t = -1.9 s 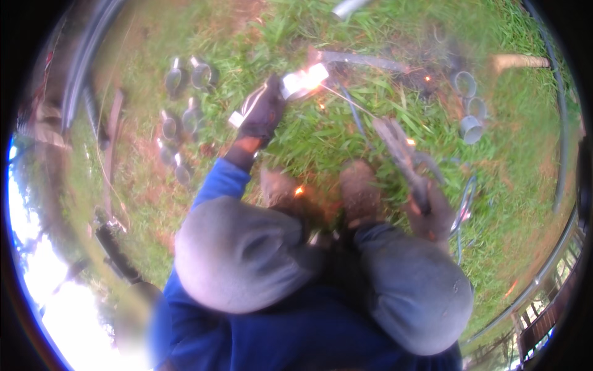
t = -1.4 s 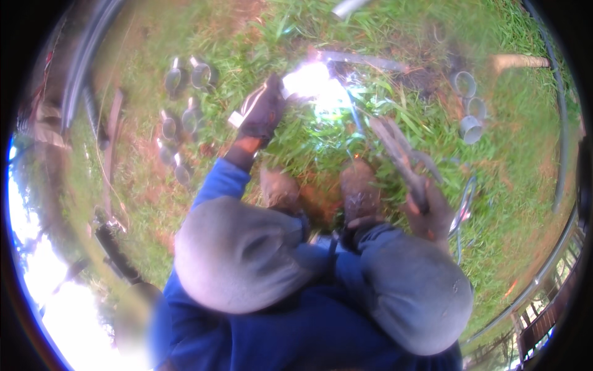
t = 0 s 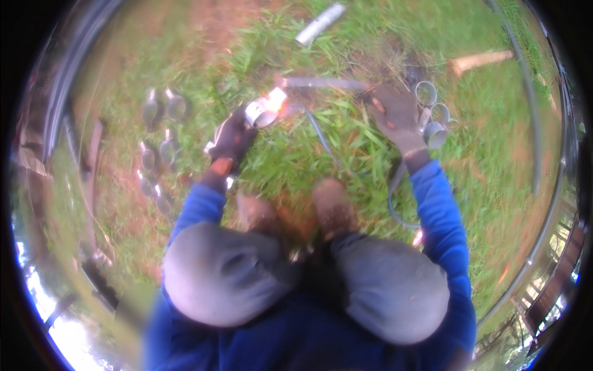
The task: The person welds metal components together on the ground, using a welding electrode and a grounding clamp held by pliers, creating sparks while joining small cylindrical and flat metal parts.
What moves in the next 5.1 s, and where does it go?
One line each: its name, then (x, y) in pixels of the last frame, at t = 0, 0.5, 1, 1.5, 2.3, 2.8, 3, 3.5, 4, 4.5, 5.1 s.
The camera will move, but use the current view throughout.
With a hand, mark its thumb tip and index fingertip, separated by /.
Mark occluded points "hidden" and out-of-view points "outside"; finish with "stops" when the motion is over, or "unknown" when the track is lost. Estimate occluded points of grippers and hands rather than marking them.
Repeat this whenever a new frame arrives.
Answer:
flat metal chisel with rusty tip: (324, 83) (328, 90) (331, 97) (307, 119) (305, 131) (303, 130) (312, 107) (306, 112) (313, 102) (311, 97) (297, 128)
left hand: (253, 125)/(251, 111) (252, 128)/(253, 116) (254, 132)/(250, 125) (254, 135)/(251, 121) (254, 141)/(249, 125) (256, 141)/(250, 124) (257, 140)/(250, 124) (264, 129)/(256, 112) (266, 123)/(258, 108) (258, 112)/(267, 111) (264, 125)/(254, 113)
right hand: (374, 108)/(377, 95) (359, 81)/(358, 73) (350, 146)/(358, 122) (330, 162)/(335, 136) (329, 174)/(333, 148) (330, 167)/(330, 141) (332, 165)/(330, 139) (319, 166)/(324, 137) (319, 165)/(327, 140) (319, 162)/(326, 142) (317, 167)/(320, 148)

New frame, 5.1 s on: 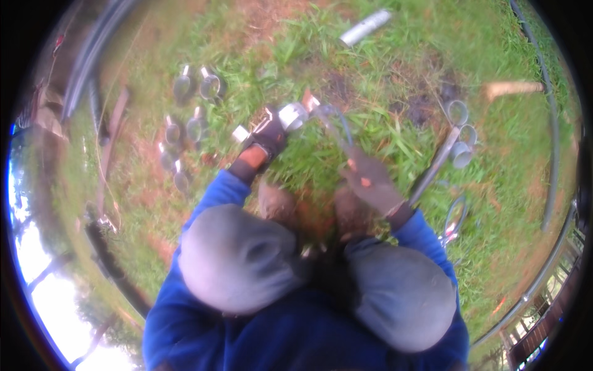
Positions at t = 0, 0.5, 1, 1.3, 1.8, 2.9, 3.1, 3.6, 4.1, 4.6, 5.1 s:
flat metal chisel with rusty tip: (329, 125) (332, 117) (344, 109) (334, 134) (341, 120) (330, 132) (342, 113) (342, 109) (347, 110) (343, 124) (347, 107)
left hand: (296, 118)/(287, 104) (293, 119)/(282, 104) (291, 123)/(280, 106) (288, 131)/(276, 113) (282, 139)/(271, 121) unknown
right hand: (344, 168)/(350, 149) (349, 171)/(350, 149) (347, 174)/(359, 153) (352, 181)/(359, 160) (351, 182)/(360, 161) (345, 177)/(353, 158) (345, 175)/(355, 156) (344, 174)/(354, 157) (348, 177)/(357, 160) (348, 184)/(359, 170) (345, 178)/(356, 161)

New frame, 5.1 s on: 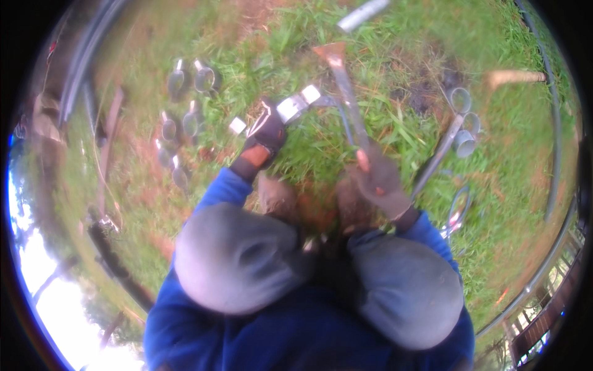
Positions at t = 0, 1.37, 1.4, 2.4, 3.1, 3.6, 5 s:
flat metal chisel with rusty tip: (347, 95) (367, 103) (376, 103) (385, 113) stops
silver metal bar and ring workpiece: hidden (294, 101) (294, 101) (285, 99) (295, 110) (297, 106) (306, 110)
right hand: (347, 168)/(358, 150) (369, 155)/(371, 156) (372, 153)/(373, 155) (406, 211)/(416, 207) (454, 210)/(452, 216) (455, 213)/(455, 217) (481, 189)/(479, 193)

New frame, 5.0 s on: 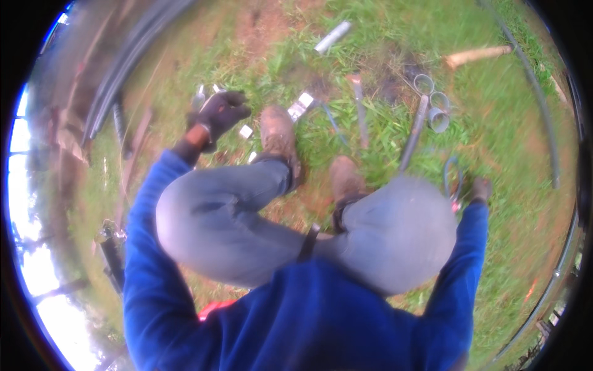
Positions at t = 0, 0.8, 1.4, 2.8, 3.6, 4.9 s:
flat metal chisel with rusty tip: (360, 110) (360, 110) (360, 110) (336, 47) (340, 55) (339, 67)
thin welding filler rod: hidden (377, 62) (309, 60) (311, 58) (315, 60) (314, 65)
left hand: (245, 110)/(241, 100) (345, 90)/(349, 75) (297, 72)/(300, 71) (299, 67)/(302, 69) (299, 68)/(298, 73) (299, 80)/(297, 80)
right hand: (479, 175)/(479, 181) (398, 45)/(404, 46) (370, 129)/(380, 123) (344, 77)/(357, 72) (352, 84)/(360, 80) (349, 92)/(358, 90)

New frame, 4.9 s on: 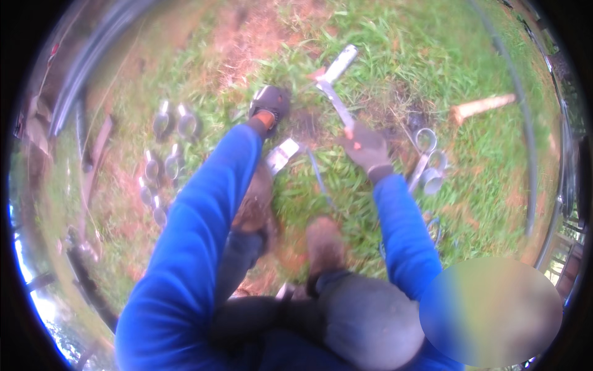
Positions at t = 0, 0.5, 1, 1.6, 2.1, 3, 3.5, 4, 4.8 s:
welding electrode holder: (418, 173) (418, 173) (418, 173) (409, 194) (421, 218) (350, 230) (342, 224) stops
flat metal chisel with rusty tip: (335, 102) (356, 85) (342, 109) (356, 123) stops
thin welding filler rod: (302, 87) (306, 86) (303, 89) (234, 151) (243, 152) (256, 141) (254, 143) stops
left hand: (282, 103)/(279, 102) (287, 90)/(288, 91) (282, 100)/(280, 99) (191, 152)/(198, 141) (213, 146)/(217, 141) (219, 140)/(223, 132) (219, 141)/(224, 133) (217, 143)/(223, 137) (215, 144)/(222, 140)
right hand: (340, 134)/(351, 131) (346, 133)/(359, 130) (341, 150)/(353, 149) (394, 207)/(402, 205) (403, 222)/(415, 211) (374, 245)/(379, 223) (358, 245)/(373, 219) (360, 242)/(372, 215) (373, 232)/(373, 212)

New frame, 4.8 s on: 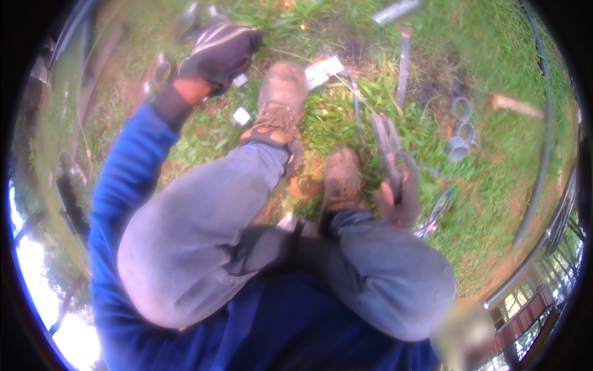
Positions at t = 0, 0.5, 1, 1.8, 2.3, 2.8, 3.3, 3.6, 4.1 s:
left hand: (247, 46)/(256, 43) (249, 43)/(255, 44) (248, 41)/(255, 43) (250, 47)/(254, 48) (251, 45)/(254, 47) (253, 45)/(256, 43) (253, 48)/(257, 43) (252, 54)/(255, 53) (253, 60)/(259, 51)
right hand: (399, 178)/(401, 158) (376, 187)/(397, 163) (376, 187)/(398, 165) (386, 188)/(403, 157) (374, 187)/(397, 162) (386, 189)/(402, 158) (378, 187)/(397, 162) (382, 187)/(398, 161) (385, 189)/(402, 160)

